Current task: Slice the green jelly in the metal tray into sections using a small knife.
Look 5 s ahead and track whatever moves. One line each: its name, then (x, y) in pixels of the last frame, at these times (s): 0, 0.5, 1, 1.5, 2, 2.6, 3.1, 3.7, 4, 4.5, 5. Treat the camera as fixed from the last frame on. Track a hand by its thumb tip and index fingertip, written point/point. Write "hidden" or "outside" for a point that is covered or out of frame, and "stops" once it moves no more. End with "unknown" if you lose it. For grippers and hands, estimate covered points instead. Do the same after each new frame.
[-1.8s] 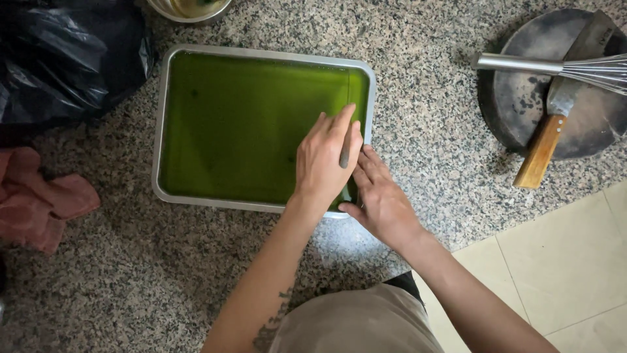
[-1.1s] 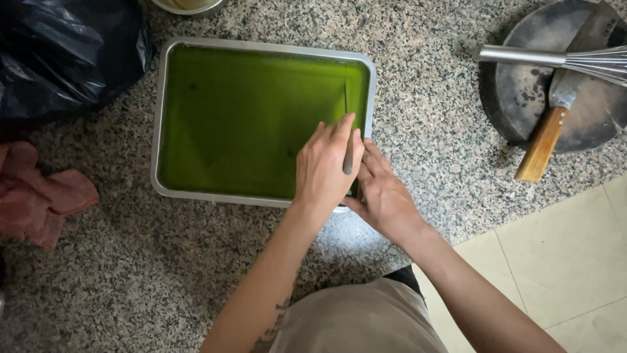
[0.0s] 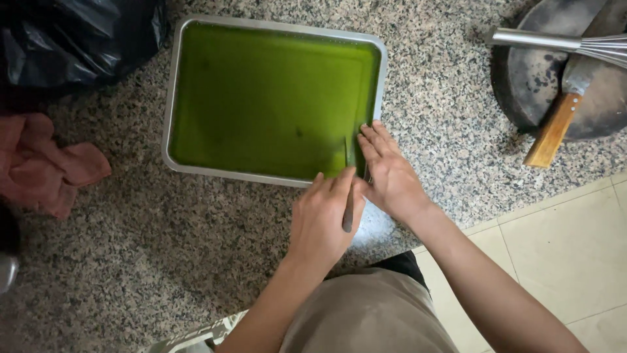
small wooden-handled knife: (348, 182) (344, 209) (345, 168) (362, 91) (368, 91) (361, 120) (356, 159) (350, 202) (346, 216) (345, 198) (362, 104)
left hand: (359, 188)/(353, 168) (354, 211)/(348, 197) (358, 171)/(347, 184) (375, 93)/(370, 70) (380, 99)/(375, 78) (372, 126)/(367, 108) (367, 163)/(363, 145) (361, 204)/(359, 183) (355, 220)/(350, 203) (353, 199)/(340, 208) (374, 104)/(369, 82)
right hand: (358, 183)/(360, 137) (350, 181)/(360, 136) (354, 183)/(360, 131) (350, 185)/(359, 134) (352, 183)/(359, 135) (352, 183)/(363, 133) (362, 168)/(361, 139) (354, 186)/(361, 139) (350, 183)/(361, 136) (352, 185)/(361, 135) (356, 177)/(361, 130)

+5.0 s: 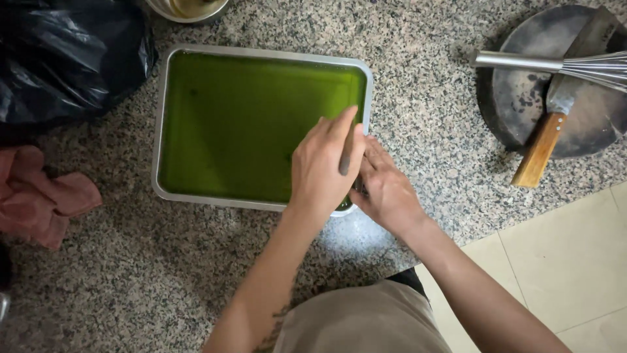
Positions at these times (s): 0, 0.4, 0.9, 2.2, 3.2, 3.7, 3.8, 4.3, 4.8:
small wooden-handled knife: (348, 127) (355, 116) (355, 126) (344, 227) (342, 157) (356, 120) (357, 121) (357, 130) (351, 170)
left hand: (359, 128)/(353, 107) (366, 120)/(361, 100) (366, 131)/(360, 114) (354, 230)/(349, 212) (358, 152)/(351, 128) (368, 126)/(363, 105) (369, 127)/(364, 106) (368, 136)/(362, 117) (363, 175)/(359, 156)
right hand: (348, 195)/(351, 148) (348, 194)/(354, 150) (351, 194)/(354, 149) (347, 193)/(351, 152) (348, 193)/(354, 150) (349, 191)/(352, 150) (348, 192)/(352, 149) (351, 190)/(358, 145) (360, 177)/(357, 144)

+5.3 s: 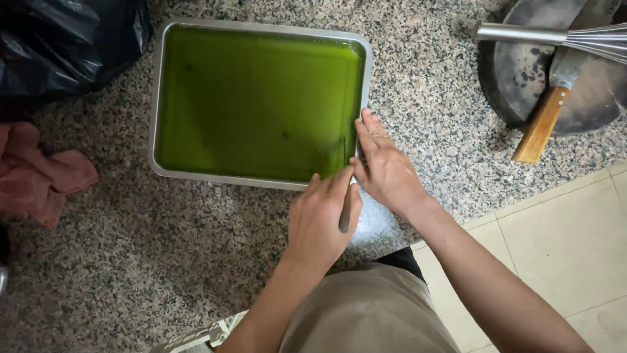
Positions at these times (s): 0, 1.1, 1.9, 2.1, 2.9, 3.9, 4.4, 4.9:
small wooden-handled knife: (345, 184) (344, 204) (357, 105) (361, 100) (360, 104) (359, 100) (359, 108) (359, 100)
left hand: (357, 186)/(355, 166) (351, 208)/(341, 217) (369, 107)/(365, 84) (372, 103)/(368, 80) (371, 108)/(367, 85) (370, 105)/(365, 82) (369, 114)/(365, 91) (369, 105)/(365, 83)
right hand: (353, 163)/(358, 121) (344, 160)/(358, 120) (354, 155)/(359, 126) (356, 153)/(360, 130) (357, 150)/(359, 128) (356, 118)/(356, 130) stops

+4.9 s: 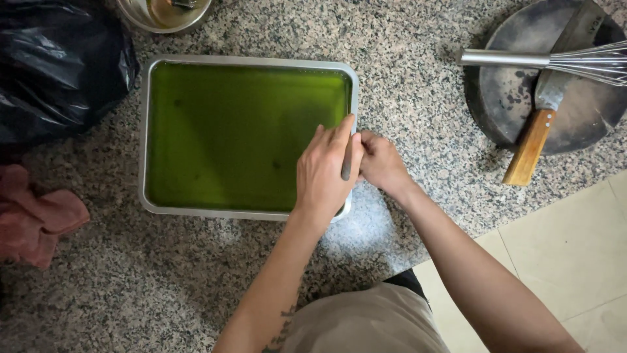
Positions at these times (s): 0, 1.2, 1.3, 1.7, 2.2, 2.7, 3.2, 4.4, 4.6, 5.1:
metal tray of green jelly: (249, 138) (249, 138) (249, 138) (249, 138) (249, 138) (249, 138) (248, 144) (297, 209) (291, 211) (304, 194)
small wooden-handled knife: (349, 131) (344, 169) (343, 174) (342, 196) (341, 230) (338, 253) (338, 252) (231, 262) (211, 258) (217, 248)
left hand: (359, 136)/(354, 114) (352, 173)/(346, 153) (352, 179)/(346, 157) (352, 200)/(347, 178) (351, 234)/(345, 210) (350, 258)/(342, 234) (347, 257)/(343, 243) (229, 263)/(239, 244) (204, 261)/(213, 246) (211, 255)/(218, 240)
right hand: (350, 144)/(346, 156) (351, 135)/(352, 150) (349, 136)/(350, 152) (349, 137)/(348, 153) (339, 148)/(346, 154) (334, 181)/(343, 180) (333, 176)/(340, 176) (384, 150)/(392, 140) (373, 207)/(386, 213) (350, 216)/(362, 189)

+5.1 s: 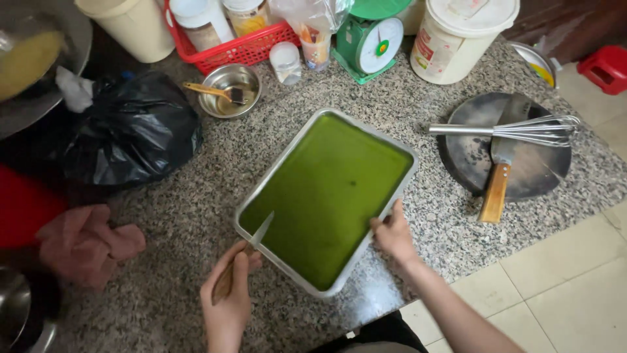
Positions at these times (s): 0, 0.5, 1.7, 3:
metal tray of green jelly: (327, 199) (349, 190) (354, 149) (354, 149)
small wooden-handled knife: (246, 251) (280, 192) (304, 119) (311, 86)
left hand: (241, 258)/(246, 244) (288, 191)/(283, 173) (312, 120)/(308, 100) (317, 90)/(314, 67)
right hand: (374, 220)/(384, 194) (402, 205)/(412, 193) (329, 102)/(330, 75) (322, 60)/(319, 28)

